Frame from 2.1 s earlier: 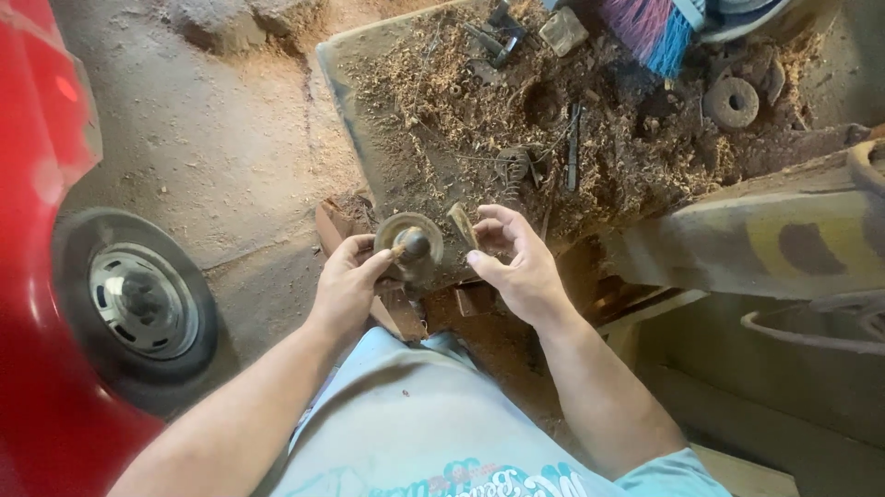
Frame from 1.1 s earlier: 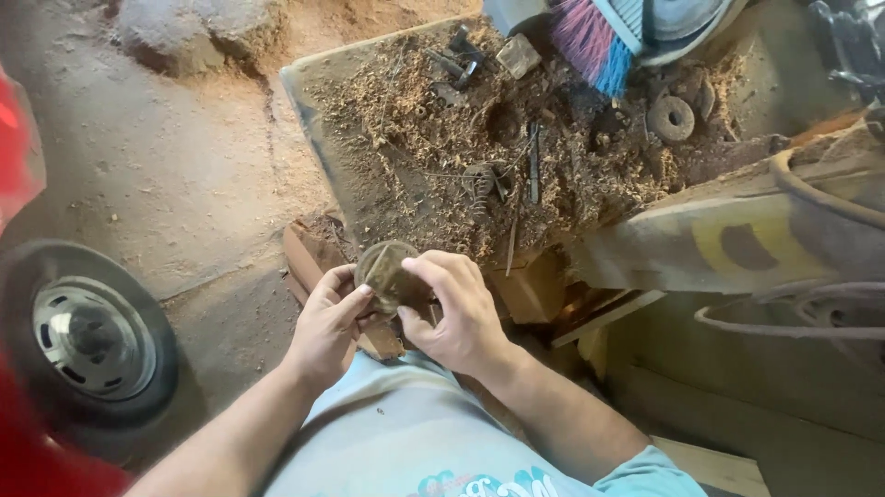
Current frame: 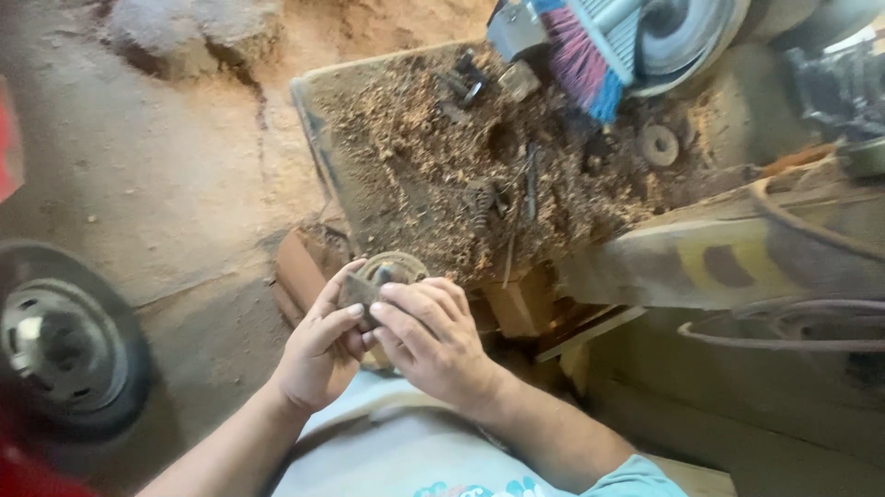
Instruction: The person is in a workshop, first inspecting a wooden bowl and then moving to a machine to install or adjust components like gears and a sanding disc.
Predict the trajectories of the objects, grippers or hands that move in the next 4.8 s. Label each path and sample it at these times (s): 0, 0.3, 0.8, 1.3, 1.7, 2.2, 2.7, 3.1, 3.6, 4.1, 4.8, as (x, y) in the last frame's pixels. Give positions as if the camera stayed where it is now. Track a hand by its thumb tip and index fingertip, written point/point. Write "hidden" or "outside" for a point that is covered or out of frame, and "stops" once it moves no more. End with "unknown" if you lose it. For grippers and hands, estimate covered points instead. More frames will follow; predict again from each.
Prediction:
round metal pulley with shaft: (391, 283) (392, 277) (384, 292) (377, 292) (396, 287) (390, 307) (391, 317) (382, 327) (267, 386) outside outside
flat rusty metal plate: (361, 297) (373, 296) (362, 311) (354, 308) (372, 301) (365, 323) (365, 335) (354, 346) (229, 413) outside outside
metal coil spring: (483, 208) (483, 208) (483, 208) (498, 210) (443, 274) (422, 280) (421, 280) (382, 293) (246, 364) outside outside
left hand: (359, 310)/(363, 263) (363, 304)/(366, 257) (351, 306)/(360, 263) (345, 306)/(361, 265) (356, 272)/(379, 254) (370, 273)/(390, 265) (377, 282)/(391, 277) (366, 284)/(383, 283) (251, 339)/(283, 339) outside outside
right hand: (378, 325)/(375, 309) (390, 335)/(394, 306) (465, 227)/(489, 195) (510, 217)/(506, 201) (456, 275)/(454, 250) (406, 290)/(406, 277) (407, 286)/(404, 275) (388, 303)/(379, 295) (260, 380)/(248, 355) outside (41, 293)/(53, 265)

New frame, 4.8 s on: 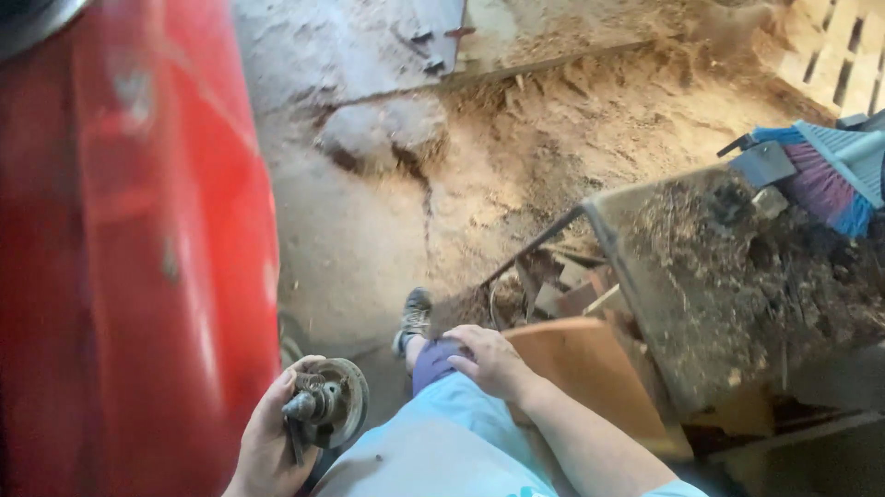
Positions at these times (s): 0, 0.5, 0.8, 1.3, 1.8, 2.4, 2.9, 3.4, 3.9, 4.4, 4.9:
round metal pulley with shaft: (326, 402) (415, 138) (457, 90) (511, 53) (551, 93) (568, 117) (562, 110) (554, 103) (580, 109) (565, 107) (572, 93)
flat rusty metal plate: (295, 438) (390, 193) (430, 90) (486, 35) (526, 79) (545, 104) (539, 98) (530, 93) (556, 96) (542, 96) hidden
metal coil spring: (312, 377) (412, 217) (459, 141) (522, 38) (560, 77) (576, 100) (568, 91) (558, 85) (584, 91) (569, 90) hidden
bunch of dark bolts and small metal parts: (725, 206) (725, 206) (725, 206) (725, 206) (725, 206) (725, 206) (713, 191) (752, 194) (765, 213) (688, 215) (761, 217)
left hand: (290, 374)/(323, 362) (396, 114)/(419, 120) (450, 60)/(468, 73) (524, 27)/(532, 50) (561, 64)/(568, 87) (575, 84)/(582, 106) (569, 76)/(574, 99) (556, 70)/(564, 92) (585, 76)/(591, 101) (569, 75)/(577, 99) (574, 66)/(584, 80)
right hand: (450, 359)/(446, 336) (488, 161)/(484, 146) (538, 141)/(539, 133) (584, 135)/(586, 154) (672, 210)/(684, 208) (695, 219)/(700, 224) (733, 162)/(751, 147) (766, 148)/(771, 156) (782, 155)/(792, 160) (711, 191)/(724, 173) (768, 168)/(781, 168)

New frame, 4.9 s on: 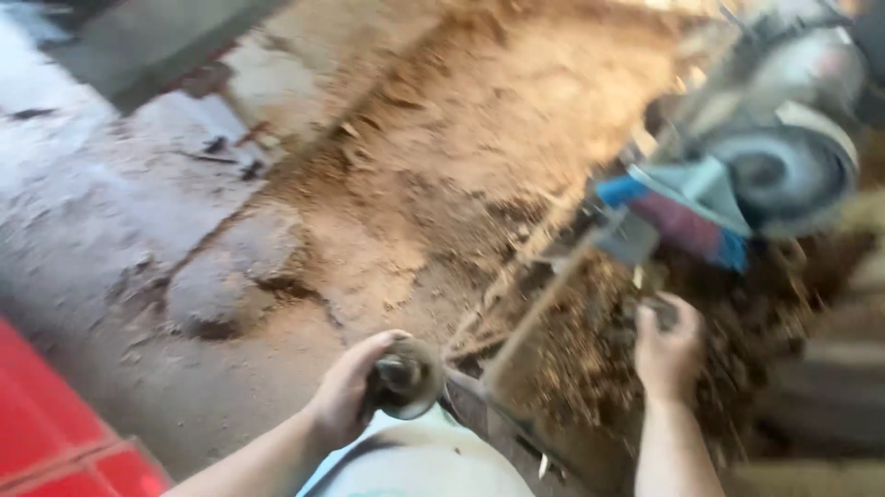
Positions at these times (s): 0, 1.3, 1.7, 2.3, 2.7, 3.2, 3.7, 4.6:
round metal pulley with shaft: (405, 378) (159, 151) (189, 46) outside outside outside stops
bunch of dark bolts and small metal parts: (658, 313) hidden (436, 180) outside outside outside outside outside
left hand: (389, 340)/(410, 338) (133, 114)/(167, 128) (162, 17)/(193, 31) outside outside outside outside outside

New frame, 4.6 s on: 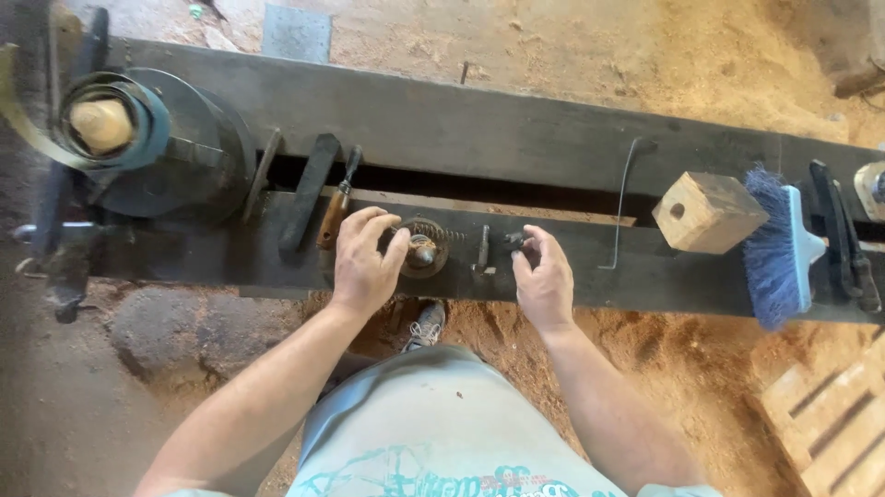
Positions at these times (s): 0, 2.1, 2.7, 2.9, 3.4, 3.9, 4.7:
left hand: (405, 234)/(397, 223) outside outside outside outside outside outside
right hand: (518, 255)/(525, 228) outside outside outside outside outside outside

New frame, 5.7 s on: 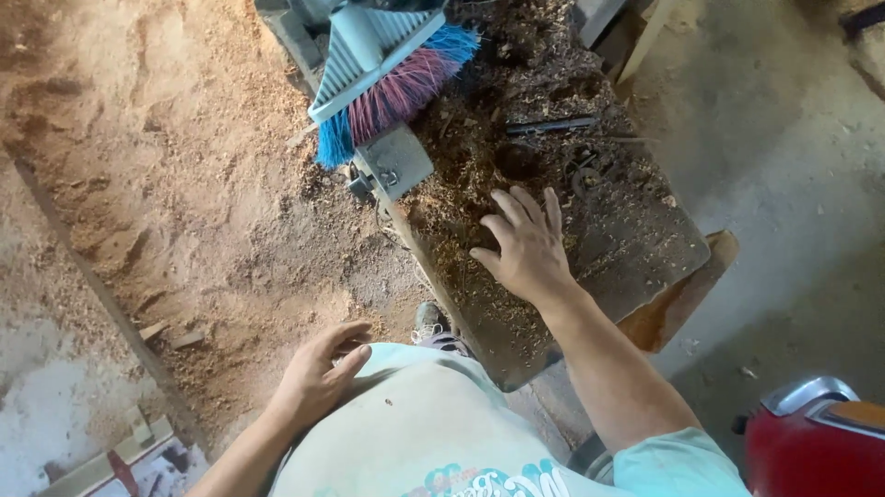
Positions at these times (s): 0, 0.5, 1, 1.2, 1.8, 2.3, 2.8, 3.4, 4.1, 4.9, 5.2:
toothed metal sprocket: hidden hidden hidden hidden hidden hidden hidden (500, 181) (542, 172) (566, 253) (563, 252)
left hand: (368, 350)/(369, 325) (335, 405)/(338, 377) outside/(309, 483) outside (416, 487)/(412, 462) (439, 483)/(430, 458) (429, 490)/(423, 464) (430, 484)/(424, 460) (453, 465)/(445, 442) (468, 458)/(461, 434) (465, 460)/(459, 437)
right hand: (470, 254)/(485, 228) (468, 259)/(479, 213) (450, 275)/(458, 220) (448, 285)/(450, 220) (477, 268)/(469, 199) (493, 258)/(469, 202) (486, 269)/(466, 195) (509, 192)/(509, 178) (568, 153)/(564, 152) (588, 240)/(593, 234) (582, 242)/(588, 229)

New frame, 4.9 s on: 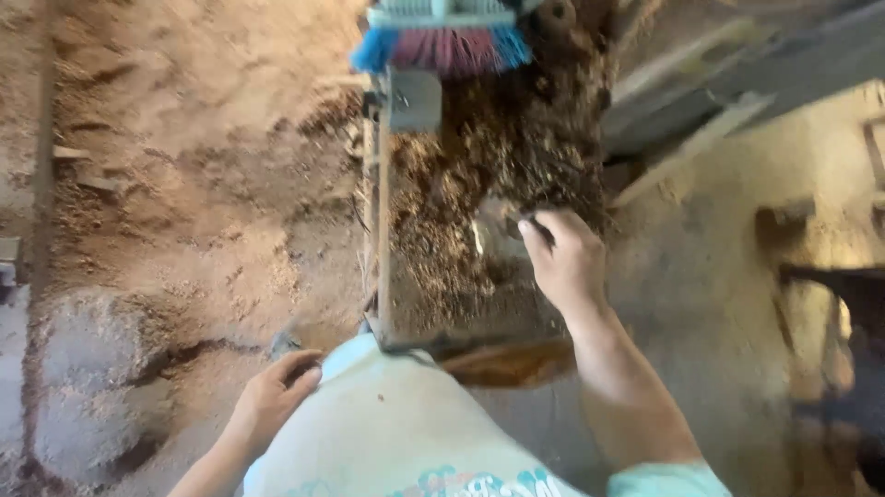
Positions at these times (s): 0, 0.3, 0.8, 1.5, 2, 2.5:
toothed metal sprocket: (506, 228) (504, 229) (448, 249) outside outside outside
left hand: (317, 376)/(323, 358) (314, 375)/(319, 360) (289, 364)/(298, 347) outside outside outside
right hand: (529, 225)/(534, 224) (523, 227)/(532, 221) (495, 245)/(488, 235) (50, 261)/(55, 264) unknown

